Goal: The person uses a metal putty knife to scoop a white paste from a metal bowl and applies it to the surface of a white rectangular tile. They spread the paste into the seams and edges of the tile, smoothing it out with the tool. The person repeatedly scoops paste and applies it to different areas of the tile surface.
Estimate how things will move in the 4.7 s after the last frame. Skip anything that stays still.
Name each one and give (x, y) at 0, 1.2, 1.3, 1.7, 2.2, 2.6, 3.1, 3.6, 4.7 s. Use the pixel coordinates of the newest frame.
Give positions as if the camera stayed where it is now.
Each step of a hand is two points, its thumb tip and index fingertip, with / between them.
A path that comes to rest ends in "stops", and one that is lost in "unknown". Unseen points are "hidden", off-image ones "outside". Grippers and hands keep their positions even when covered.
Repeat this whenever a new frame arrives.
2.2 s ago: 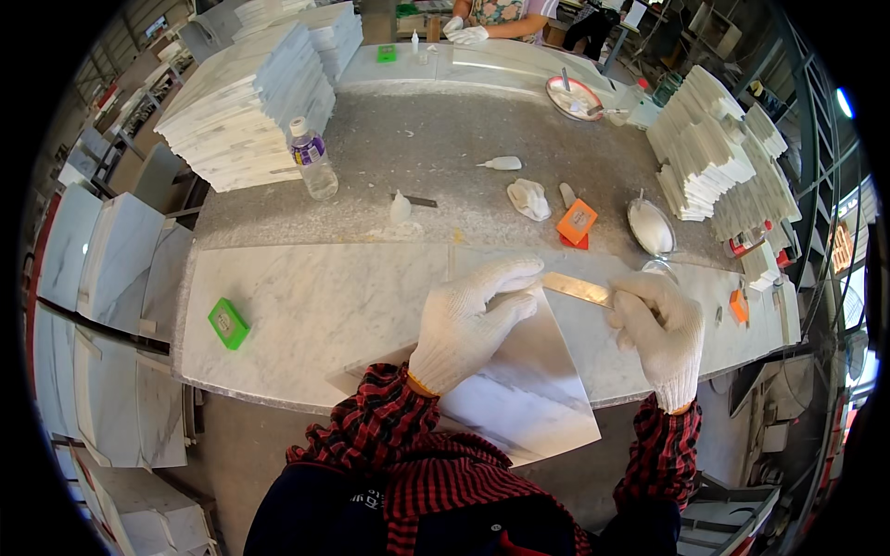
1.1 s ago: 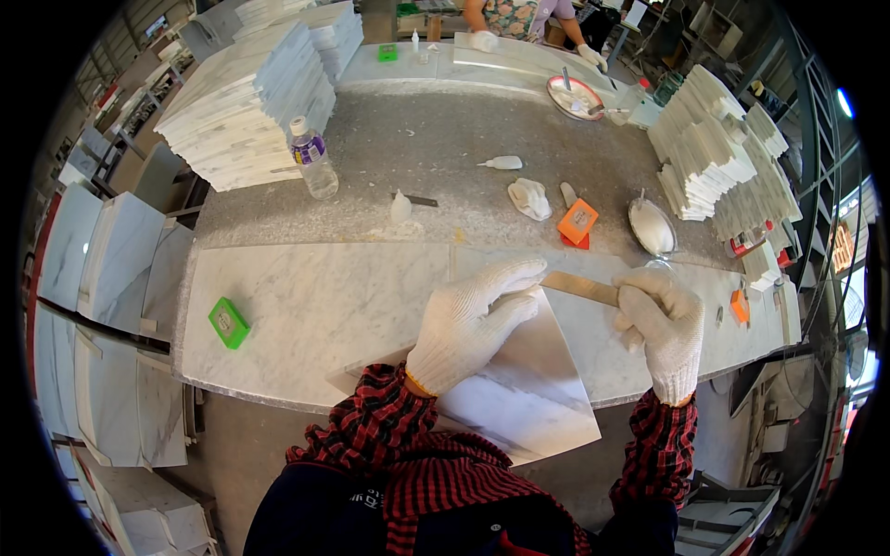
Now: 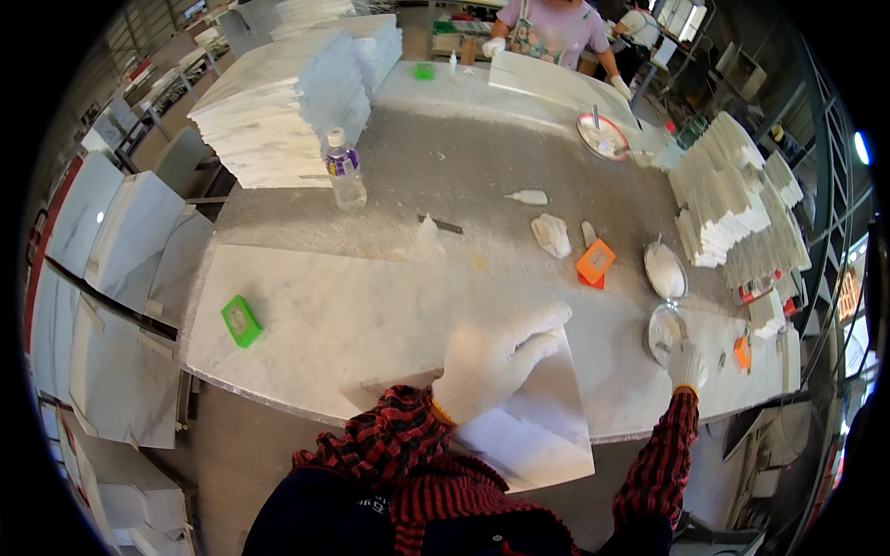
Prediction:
white marble tile with grey veins: (517, 420) (538, 405) (539, 407) (532, 404) (528, 415) (516, 419) stops
small white glue squeeze bottle: (428, 234) (424, 232) (431, 235) (592, 261) (625, 343) (609, 342) (600, 338) (592, 332) (590, 329)
left hand: (552, 342)/(554, 314) (549, 362)/(557, 330) (551, 360)/(557, 329) (542, 352)/(548, 322) (549, 341)/(552, 309) (549, 345)/(548, 306) (553, 348)/(536, 276) stops
right hand: (679, 348)/(678, 348) (419, 254)/(416, 235) (424, 254)/(422, 239) (572, 293)/(570, 283) (624, 363)/(605, 341) (624, 359)/(603, 333) (632, 350)/(612, 318) (628, 339)/(607, 327) (624, 332)/(612, 323)

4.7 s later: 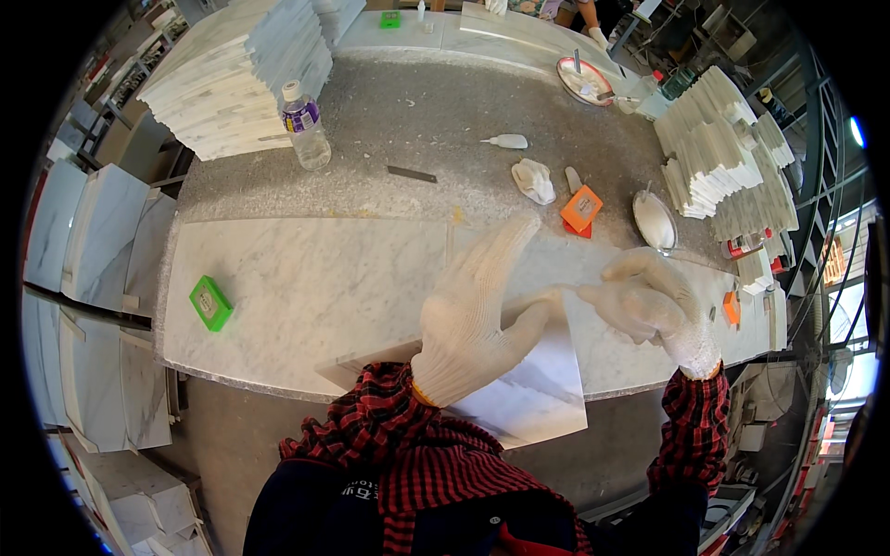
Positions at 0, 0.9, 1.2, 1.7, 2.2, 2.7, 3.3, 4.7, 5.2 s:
white marble tile with grey veins: (508, 386) (516, 376) (527, 373) (532, 366) (540, 373) (534, 372) (528, 371) (518, 385) (518, 385)
flat metal putty knife: (663, 305) (663, 305) (663, 305) (663, 305) (663, 305) (667, 303) (676, 301) (611, 290) (612, 287)
small white glue squeeze bottle: (598, 296) (539, 206) (489, 188) (494, 196) stops
left hand: (539, 307)/(523, 221) (526, 299)/(520, 221) (514, 302)/(513, 225) (509, 301)/(498, 228) (507, 297)/(502, 228) unknown
right hand: (626, 293)/(611, 282) (537, 220)/(534, 210) (488, 196)/(490, 190) (554, 218)/(559, 198) (680, 318)/(683, 314) (672, 313)/(667, 310) (683, 312)/(673, 305) (631, 289)/(616, 283) (631, 289)/(618, 280)

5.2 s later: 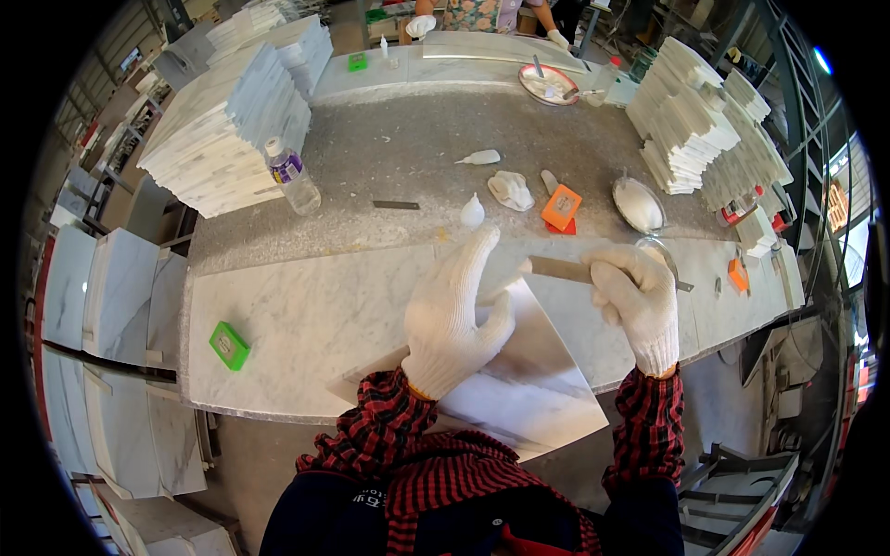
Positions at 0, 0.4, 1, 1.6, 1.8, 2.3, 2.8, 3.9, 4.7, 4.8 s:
flat metal putty knife: (562, 268) (560, 269) (560, 270) (666, 280) (663, 281) (570, 295) (544, 295) (538, 289) (561, 281) (576, 278)
left hand: (496, 296)/(488, 235) (495, 299)/(486, 236) (496, 298)/(485, 236) (507, 298)/(495, 234) (513, 305)/(493, 234) (514, 300)/(485, 229) (506, 271)/(477, 216) (492, 253)/(470, 214) (465, 237)/(460, 210) (463, 238)/(460, 211)
right hand: (601, 270)/(587, 265) (598, 271)/(586, 265) (599, 273)/(586, 266) (676, 287)/(670, 282) (672, 287)/(672, 280) (594, 308)/(584, 302) (559, 304)/(556, 298) (556, 300)/(553, 294) (574, 299)/(565, 293) (585, 298)/(575, 293)

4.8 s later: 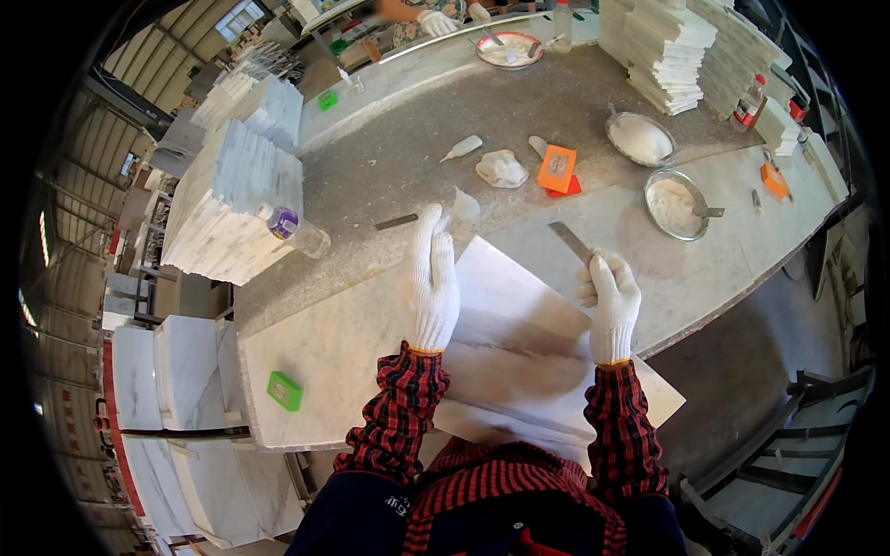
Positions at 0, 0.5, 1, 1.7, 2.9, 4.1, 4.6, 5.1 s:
white marble tile with grey veins: (517, 359) (502, 360) (502, 369) (495, 365) (489, 357) (494, 360) (489, 357) (505, 350)
flat metal putty knife: (572, 243) (482, 250) (473, 254) (506, 255) (499, 255) (509, 264) (495, 257) (528, 256)
left hand: (441, 239)/(434, 213) (445, 248)/(445, 237) (444, 262)/(457, 250) (446, 246)/(445, 220) (438, 251)/(435, 222) (464, 263)/(437, 219) (439, 258)/(429, 222) (465, 272)/(436, 230)
right hand: (598, 260)/(588, 256) (514, 267)/(506, 261) (503, 269)/(508, 263) (510, 286)/(515, 265) (506, 281)/(514, 250) (510, 302)/(516, 272) (508, 286)/(511, 254) (552, 278)/(538, 265)

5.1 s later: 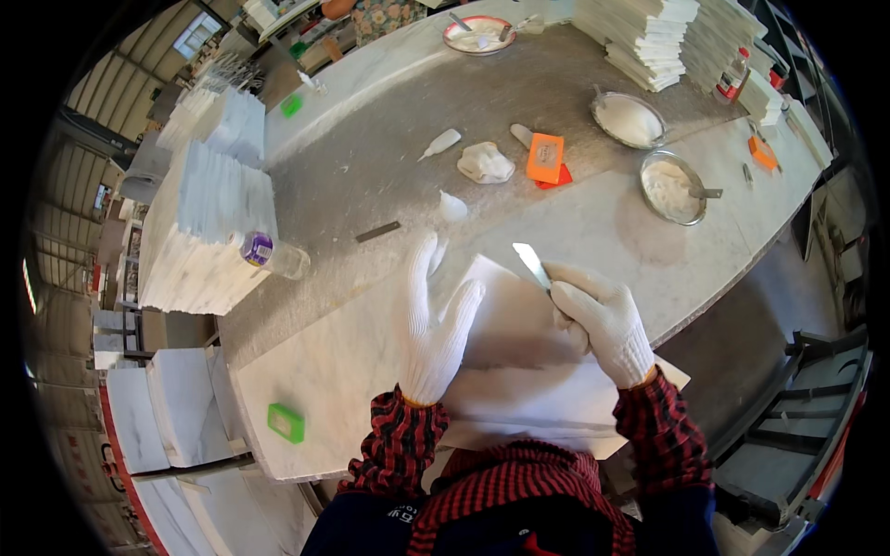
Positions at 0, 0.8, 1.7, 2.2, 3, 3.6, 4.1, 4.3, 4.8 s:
white marble tile with grey veins: (517, 368) (528, 357) (524, 352) (525, 349) (527, 349) (522, 350) stops
flat metal putty knife: (533, 265) (486, 256) (481, 259) (484, 269) (495, 261) (446, 263) stops
left hand: (465, 289)/(427, 245) (424, 304)/(398, 260) (418, 309)/(394, 267) (419, 308)/(396, 268) (418, 306)/(398, 266) (414, 302)/(401, 268) (425, 291)/(419, 272) (425, 291)/(421, 275) (424, 291)/(420, 282)
right hand: (563, 289)/(543, 273) (523, 275)/(500, 282) (519, 277)/(497, 276) (527, 284)/(504, 285) (527, 271)/(504, 264) (481, 261)/(461, 259) (481, 265)/(460, 260) (484, 262)/(462, 255) (483, 271)/(464, 260)

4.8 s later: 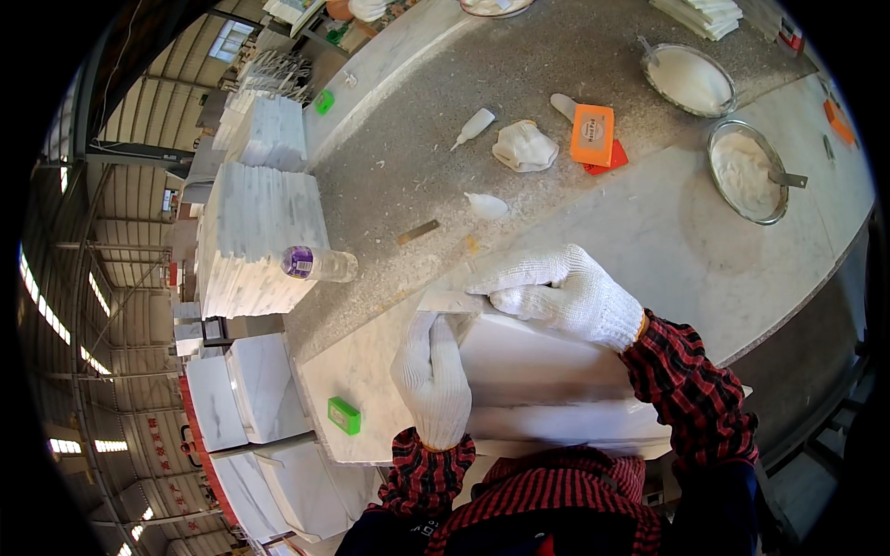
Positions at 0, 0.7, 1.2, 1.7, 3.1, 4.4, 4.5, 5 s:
white marble tile with grey veins: (545, 389) (546, 390) (548, 393) (561, 412) (526, 390) (575, 424) (585, 432) (604, 378)
flat metal putty knife: (453, 302) (460, 305) (504, 284) (536, 304) (574, 229) hidden hidden hidden
left hand: (439, 322)/(439, 309) (438, 323)/(442, 301) (440, 321)/(441, 290) (442, 316)/(440, 287) (527, 472)/(534, 453) (479, 476)/(475, 461) (462, 479)/(449, 460) (569, 444)/(526, 380)
right hand: (498, 305)/(478, 290) (507, 307)/(488, 291) (539, 283)/(520, 274) (564, 302)/(544, 290) (602, 244)/(608, 233) (805, 286)/(791, 259) (796, 318)/(787, 292) (677, 384)/(678, 372)

